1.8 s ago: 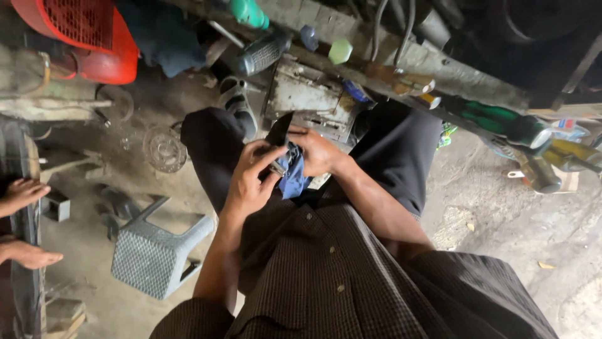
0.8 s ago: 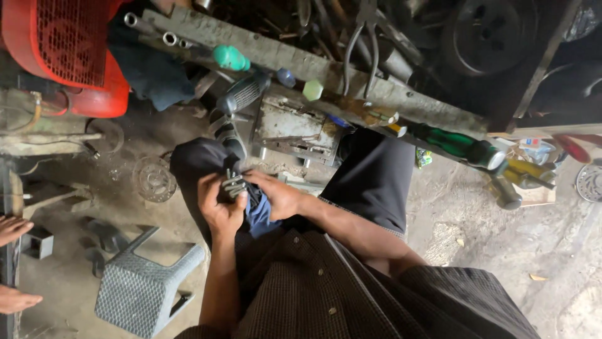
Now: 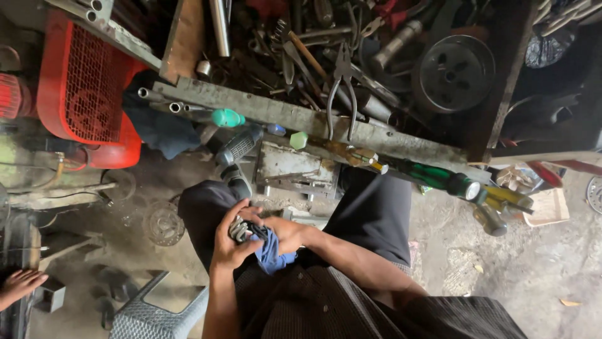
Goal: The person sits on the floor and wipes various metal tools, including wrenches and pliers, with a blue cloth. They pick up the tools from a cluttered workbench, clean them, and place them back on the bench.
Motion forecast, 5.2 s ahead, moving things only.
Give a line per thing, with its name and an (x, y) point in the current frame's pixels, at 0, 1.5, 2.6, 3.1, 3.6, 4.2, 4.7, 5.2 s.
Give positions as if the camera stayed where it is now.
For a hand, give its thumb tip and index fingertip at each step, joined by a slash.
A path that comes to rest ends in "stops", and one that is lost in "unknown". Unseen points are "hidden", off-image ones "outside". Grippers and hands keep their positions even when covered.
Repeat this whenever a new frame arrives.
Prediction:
blue and black cloth: (269, 249) (260, 230) (251, 223) (263, 231) (268, 227) (322, 208) (259, 214) (292, 187)
hex key set in red holder: (243, 231) (224, 224) (213, 218) (194, 221) (210, 196) (213, 204) (285, 214) (272, 207)
left hand: (261, 240)/(247, 200) (230, 220)/(203, 186) (231, 212)/(231, 205) (205, 220)/(197, 215) (234, 206)/(241, 201) (231, 215)/(245, 215) (293, 232)/(296, 233) (286, 229)/(291, 233)
right hand: (265, 255)/(250, 235) (259, 235)/(252, 232) (262, 235)/(258, 219) (263, 236)/(257, 231) (270, 241)/(267, 232) (321, 212)/(319, 204) (257, 223)/(255, 194) (289, 196)/(286, 179)

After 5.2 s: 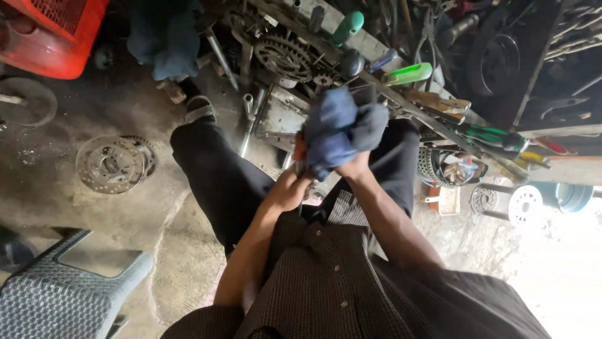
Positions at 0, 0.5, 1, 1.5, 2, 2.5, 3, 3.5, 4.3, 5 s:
blue and black cloth: (339, 130) (332, 123) (309, 154) (303, 176) (322, 133) (347, 127) (335, 131) (348, 125) (336, 128) (319, 169)
hex key set in red holder: (301, 151) (301, 153) (301, 160) (301, 166) (301, 173) (314, 152) (316, 152) (314, 133) (302, 149) (300, 147)
left hand: (314, 174)/(314, 180) (307, 172)/(306, 178) (307, 172)/(313, 159) (308, 177)/(311, 159) (311, 181)/(313, 180) (321, 177)/(315, 169) (316, 162)/(315, 150) (306, 151)/(310, 150) (313, 155)/(302, 149) (290, 142)/(288, 129)
right hand: (336, 137)/(331, 122) (334, 110)/(339, 90) (308, 157)/(297, 135) (307, 170)/(300, 157) (322, 164)/(314, 140) (328, 139)/(334, 137) (343, 119)/(323, 127) (367, 110)/(337, 103) (327, 135)/(324, 122) (313, 156)/(289, 167)

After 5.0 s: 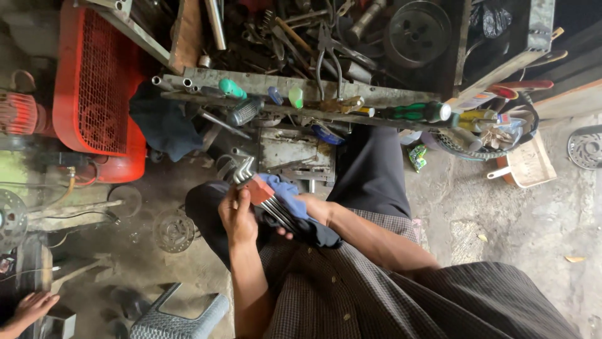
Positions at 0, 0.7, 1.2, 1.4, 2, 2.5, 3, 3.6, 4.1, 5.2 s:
blue and black cloth: (292, 202) (286, 202) (274, 192) (284, 190) (275, 198) (274, 195) (275, 199) (278, 203) (279, 206) (281, 195)
hex key set in red holder: (261, 191) (233, 193) (194, 186) (122, 186) (166, 1) (200, 19) (182, 27) (179, 29) (177, 35) (164, 13)
left hand: (245, 192)/(247, 179) (218, 194)/(221, 181) (180, 194)/(172, 182) (111, 194)/(89, 179) outside (195, 16)/(184, 5) (173, 20)/(173, 23) (169, 22)/(160, 28) (169, 30)/(163, 41) (169, 14)/(171, 19)
right hand: (280, 194)/(264, 209) (285, 218)/(277, 226) (259, 199)/(258, 191) (281, 204)/(282, 198) (279, 208)/(279, 201) (276, 207)/(277, 199) (277, 210)/(278, 203) (281, 213)/(278, 206) (285, 213)/(280, 207) (289, 203)/(279, 197)

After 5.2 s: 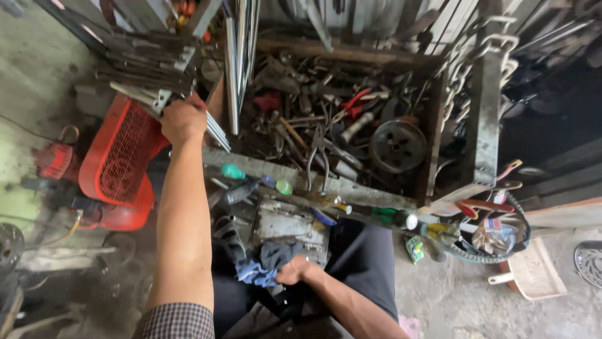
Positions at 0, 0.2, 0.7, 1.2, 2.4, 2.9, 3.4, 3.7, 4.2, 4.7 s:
blue and black cloth: (266, 265) (268, 265) (268, 261) (270, 260) (276, 254) (273, 260) (288, 240) (281, 249) (287, 253) (279, 242)
hex key set in red holder: (198, 106) (197, 106) (198, 105) (198, 104) (210, 112) stops
left hand: (201, 108)/(202, 112) (202, 111)/(200, 108) (201, 112)/(201, 107) (206, 111)/(199, 106) (273, 259)/(270, 250) (261, 253)/(273, 251) (301, 302)/(302, 294) (313, 300)/(313, 294) (305, 299)/(306, 292) (301, 257)/(305, 249)
right hand: (273, 274)/(265, 267) (273, 274)/(263, 266) (274, 269)/(266, 262) (278, 267)/(267, 259) (286, 273)/(282, 262) (270, 269)/(267, 237) (285, 244)/(287, 224) (279, 255)/(279, 233) (286, 259)/(287, 237) (300, 250)/(295, 233)

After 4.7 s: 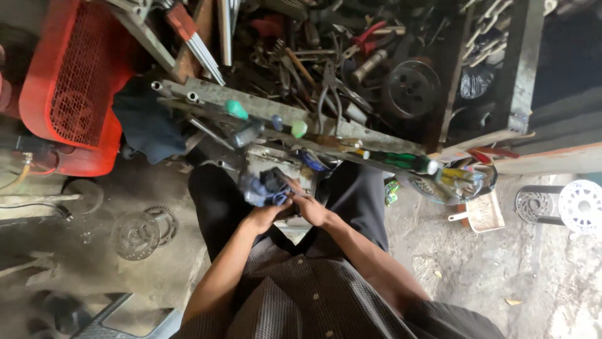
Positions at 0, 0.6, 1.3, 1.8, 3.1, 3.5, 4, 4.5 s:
blue and black cloth: (265, 187) (288, 181) (288, 186) (289, 187) (287, 189) (289, 188) (287, 186) (286, 169)
gray metal pliers: (329, 92) (327, 88) (328, 60) outside outside outside hidden hidden
left hand: (288, 203)/(291, 194) (295, 194)/(293, 189) (294, 198)/(293, 191) (292, 197)/(289, 191) (289, 197)/(287, 183) (289, 195)/(287, 178) (288, 201)/(289, 192) (288, 185)/(285, 179)
right hand: (290, 196)/(284, 178) (317, 86)/(337, 74) (317, 49)/(326, 38) outside outside outside unknown

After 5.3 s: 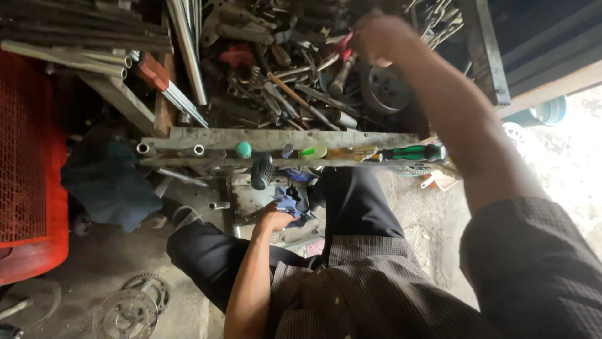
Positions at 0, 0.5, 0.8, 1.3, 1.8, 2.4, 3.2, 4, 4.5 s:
blue and black cloth: (291, 203) (289, 200) (279, 201) (266, 214) (263, 236) (296, 247) (288, 225) (294, 220) (293, 224)
red-handled pliers: (344, 47) (380, 57) (442, 73) (311, 219) (307, 220) (307, 223) (367, 180) (327, 102) (327, 102)
left hand: (300, 216)/(293, 212) (300, 213)/(291, 202) (292, 211)/(279, 202) (281, 230)/(283, 213) (254, 254)/(269, 235) (289, 237)/(291, 231) (268, 222)/(280, 219) (290, 214)/(286, 202) (289, 226)/(283, 212)

